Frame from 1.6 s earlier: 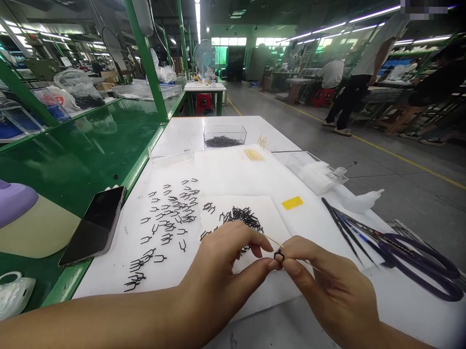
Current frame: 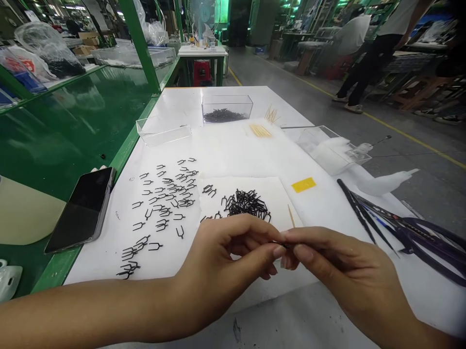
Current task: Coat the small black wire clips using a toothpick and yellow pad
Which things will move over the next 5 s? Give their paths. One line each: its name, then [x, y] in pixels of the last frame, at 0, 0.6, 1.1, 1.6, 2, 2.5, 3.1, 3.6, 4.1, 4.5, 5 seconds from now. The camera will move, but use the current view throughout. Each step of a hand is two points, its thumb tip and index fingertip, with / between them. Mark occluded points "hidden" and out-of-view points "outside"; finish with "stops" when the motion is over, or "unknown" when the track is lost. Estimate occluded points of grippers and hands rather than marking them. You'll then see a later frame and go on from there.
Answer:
small black wire clip: [285, 245] [289, 251] [292, 257] [294, 259] [295, 261] [296, 266] [297, 271] [299, 268] [299, 269] [298, 274] [297, 272]
wooden toothpick: [296, 233] [291, 240] [290, 243] [289, 243] [290, 244] [291, 247] stops
left hand: [286, 250]/[292, 246] [292, 252]/[286, 251] [293, 252]/[296, 258] [313, 278]/[297, 258] [313, 285]/[297, 261] [310, 286]/[297, 265] [303, 275]/[303, 282] [285, 267]/[303, 279] [282, 268]/[303, 280] [285, 279]/[299, 284] [288, 279]/[293, 275]
right hand: [285, 242]/[279, 236] [284, 247]/[281, 255] [288, 252]/[283, 262] [289, 253]/[283, 266] [293, 256]/[289, 267] [292, 262]/[290, 270] [291, 266]/[290, 278] [304, 260]/[296, 268] [303, 263]/[299, 268] [301, 276]/[300, 276] [298, 274]/[297, 274]

